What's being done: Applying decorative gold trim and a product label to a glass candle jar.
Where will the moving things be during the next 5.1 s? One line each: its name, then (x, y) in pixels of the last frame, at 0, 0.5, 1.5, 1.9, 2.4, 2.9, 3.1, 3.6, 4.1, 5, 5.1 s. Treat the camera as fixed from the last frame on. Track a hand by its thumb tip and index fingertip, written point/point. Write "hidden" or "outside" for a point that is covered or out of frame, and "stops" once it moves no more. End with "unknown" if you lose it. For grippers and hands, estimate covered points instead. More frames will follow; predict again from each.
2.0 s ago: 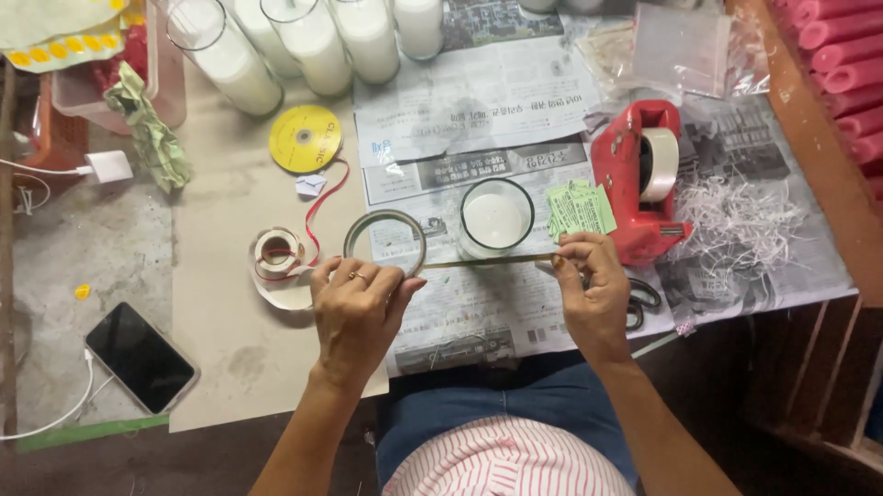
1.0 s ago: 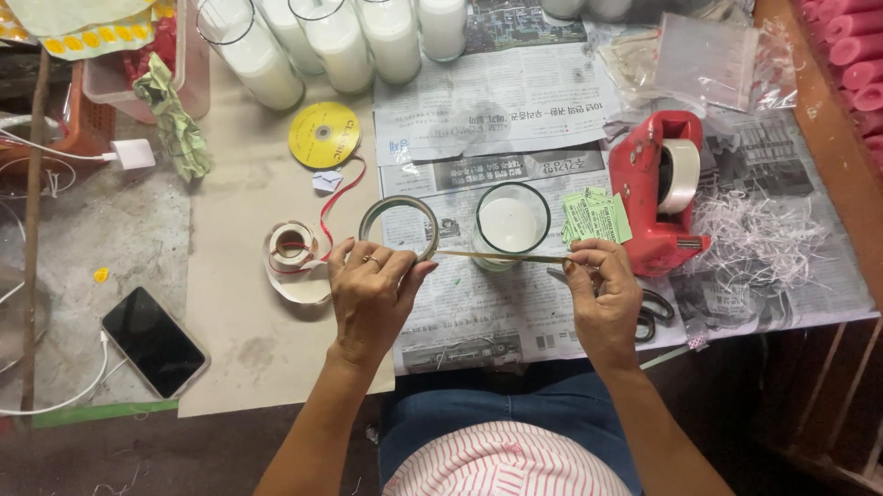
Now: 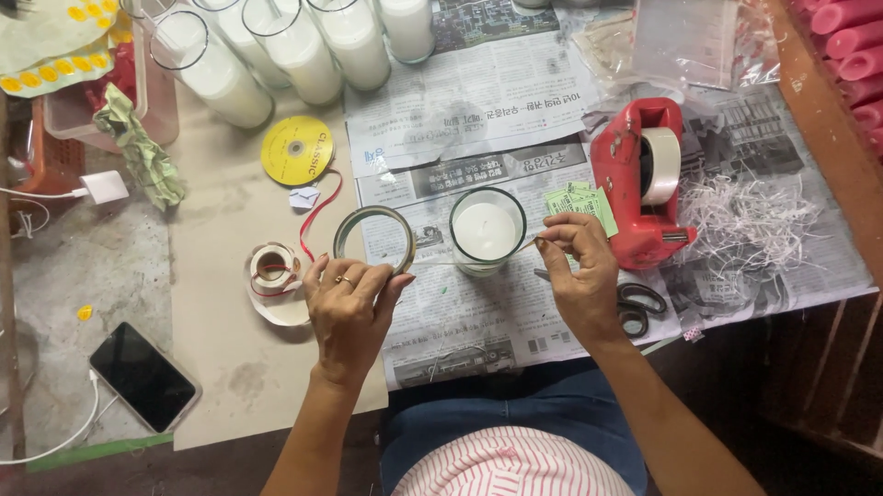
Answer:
glass jar with white candle: (487, 230) (487, 230) (489, 233) (490, 236) (498, 240) (500, 240) (499, 242) (498, 245) (495, 255) (498, 248) (501, 247)
roll of thin gold tape: (374, 242) (374, 245) (372, 224) (396, 188) (421, 194) (403, 240) (407, 242) (397, 214) (417, 174) (408, 238) (409, 240)
left hand: (408, 277)/(390, 278) (407, 279)/(392, 278) (408, 253)/(387, 257) (427, 219)/(408, 224) (449, 230)/(428, 230) (450, 265)/(429, 275) (450, 265)/(431, 276) (425, 249)/(401, 258) (441, 214)/(419, 211) (454, 265)/(430, 270) (453, 265)/(431, 270)
right hand: (541, 239)/(542, 237) (531, 225)/(533, 221) (465, 269)/(516, 198) (465, 269)/(513, 199) (495, 287)/(506, 197) (516, 284)/(497, 200) (478, 299)/(527, 199) (469, 270)/(533, 212) (476, 289)/(521, 215) (510, 283)/(478, 212) (521, 293)/(484, 207)

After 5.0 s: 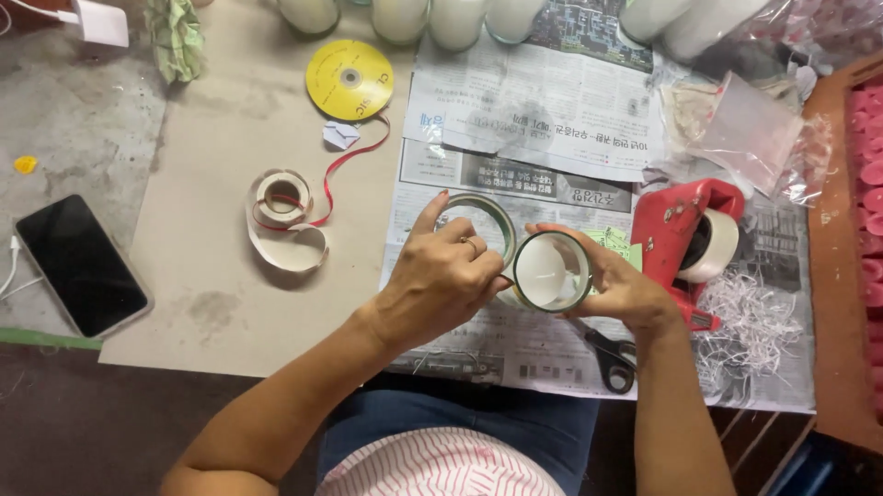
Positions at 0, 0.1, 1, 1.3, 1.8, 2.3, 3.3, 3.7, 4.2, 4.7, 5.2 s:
glass jar with white candle: (549, 271) (550, 272) (545, 273) (542, 275) (549, 271) (550, 273) (539, 281) (538, 285) (543, 284) (548, 272) (550, 268)
roll of thin gold tape: (473, 231) (474, 233) (444, 178) (484, 162) (522, 186) (507, 201) (438, 174) (509, 178) (533, 191) (476, 234) (474, 236)
left hand: (513, 277)/(484, 273) (512, 277)/(485, 273) (468, 226)/(437, 218) (502, 213)/(476, 199) (533, 234)/(511, 215) (523, 253)/(498, 237) (452, 224)/(432, 219) (515, 226)/(502, 213) (533, 238)/(520, 221) (510, 275)/(485, 274) (513, 276)/(485, 277)
right hand: (551, 312)/(540, 228) (555, 324)/(548, 225) (518, 284)/(603, 253) (511, 290)/(589, 252) (530, 312)/(587, 233) (523, 319)/(604, 258) (493, 302)/(578, 258) (504, 321)/(568, 244) (510, 321)/(597, 267) (557, 302)/(547, 227) (493, 281)/(592, 253)

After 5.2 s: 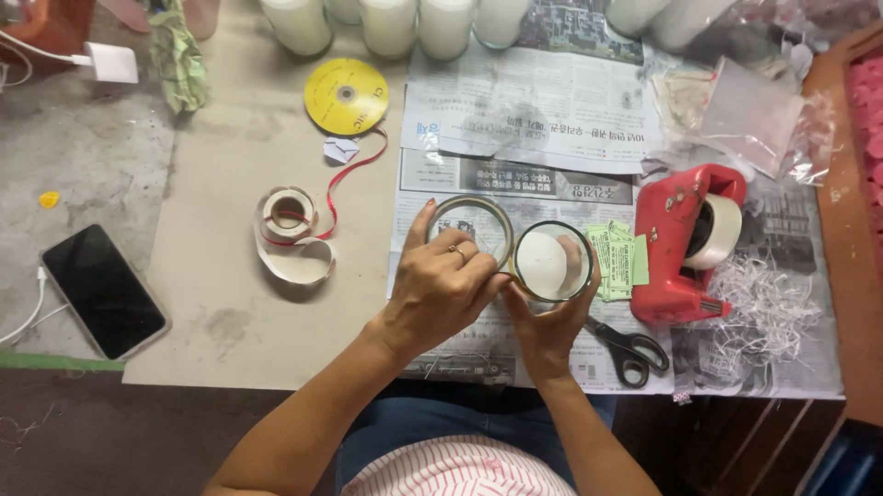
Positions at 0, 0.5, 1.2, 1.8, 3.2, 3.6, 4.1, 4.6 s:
glass jar with white candle: (549, 263) (543, 270) (541, 274) (549, 266) (530, 285) (528, 285) (536, 277) (546, 264)
roll of thin gold tape: (469, 236) (477, 146) (524, 181) (479, 222) (524, 175) (524, 190) (502, 205) (467, 237)
left hand: (509, 271)/(483, 275) (488, 194)/(467, 187) (523, 227)/(506, 214) (511, 267)/(489, 262) (515, 221)/(509, 207) (508, 232)/(503, 219) (504, 248)/(487, 232) (507, 275)/(481, 270)
right hand: (494, 279)/(590, 246) (505, 289)/(590, 249) (528, 325)/(593, 231) (558, 307)/(547, 221) (500, 330)/(566, 238) (511, 334)/(547, 247) (526, 330)/(583, 234) (539, 327)/(564, 227)

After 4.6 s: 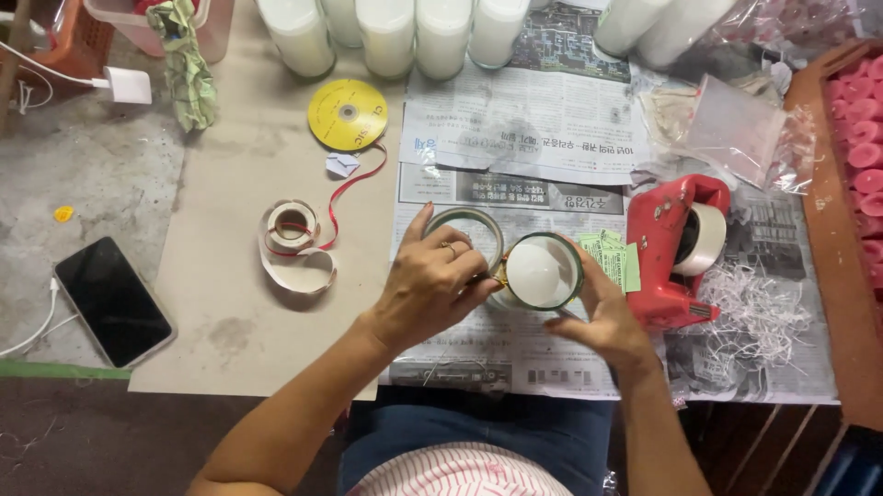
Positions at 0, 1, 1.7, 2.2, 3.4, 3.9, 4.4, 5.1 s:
glass jar with white candle: (539, 271) (540, 274) (541, 275) (541, 275) (541, 275) (541, 275) (540, 279) (536, 248)
roll of thin gold tape: (462, 245) (506, 184) (501, 200) (498, 207) (484, 189) (408, 230) stops
black-handled scissors: (622, 352) (622, 352) (618, 346) (637, 364) (620, 216) (602, 337) (634, 338) (634, 338)
left hand: (501, 282)/(476, 277) (509, 223)/(499, 217) (512, 232)/(506, 229) (508, 239)/(494, 243) (491, 222)/(486, 228) (498, 308)/(498, 247) (556, 326)/(527, 230) (554, 304)/(478, 217)
right hand: (534, 333)/(557, 236) (496, 299)/(572, 250) (636, 363)/(635, 345) (661, 404)/(656, 372) (639, 195)/(660, 195) (609, 367)/(608, 332) (610, 379)/(617, 351) (701, 287)/(695, 290)

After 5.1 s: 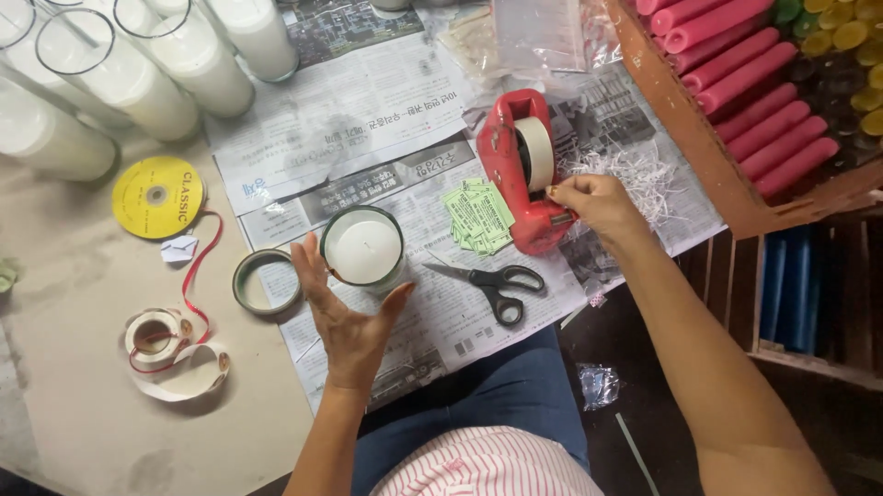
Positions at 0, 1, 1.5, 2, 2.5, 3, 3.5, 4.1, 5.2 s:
small piece of clear tape: hidden (551, 275) (534, 297) (462, 315) (401, 308) (364, 284) (366, 279) (374, 269) hidden
left hand: (413, 285)/(290, 246) (419, 346)/(417, 330) (520, 302)/(513, 299) (453, 313)/(451, 314) (364, 318)/(358, 314) (328, 286)/(322, 288) (330, 281)/(326, 282) (344, 270)/(330, 267) (312, 254)/(304, 253)
right hand: (553, 193)/(551, 197) (557, 275)/(556, 282) (548, 295)/(548, 308) (534, 311)/(478, 281) (434, 298)/(437, 297) (399, 278)/(403, 277) (401, 274)/(405, 274) (397, 264)/(412, 256) (422, 239)/(420, 231)

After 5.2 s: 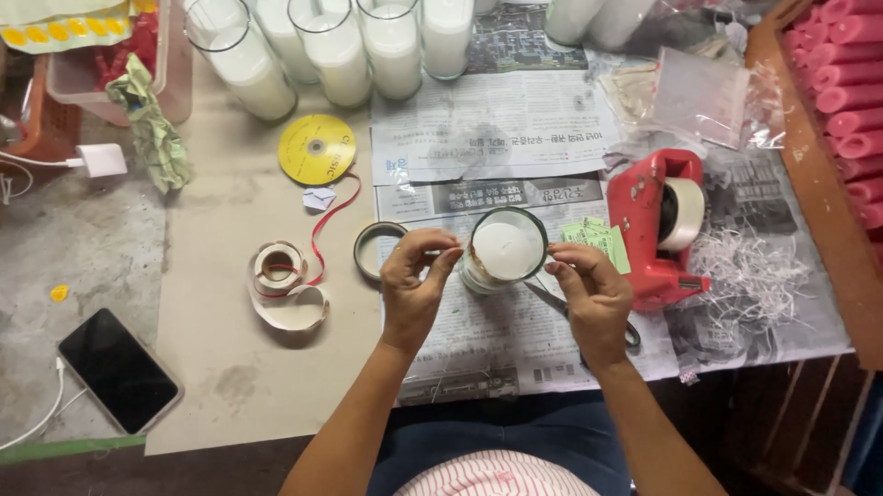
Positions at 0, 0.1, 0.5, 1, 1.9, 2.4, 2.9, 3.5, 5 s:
small piece of clear tape: hidden hidden hidden hidden hidden hidden (681, 315) (648, 340) (524, 340)
left hand: (460, 246)/(454, 243) (457, 265)/(451, 260) (488, 277)/(496, 274) (497, 270)/(493, 273) (520, 280)/(509, 277) (520, 310)/(502, 284) (455, 301)/(452, 289) (509, 299)/(481, 207) (510, 337)/(508, 342)
right hand: (555, 264)/(556, 256) (554, 280)/(556, 273) (527, 288)/(526, 285) (507, 278)/(513, 279) (727, 269)/(724, 254) (686, 262)/(680, 263) (684, 321)/(683, 323) (665, 351)/(659, 355) (610, 349)/(553, 298)

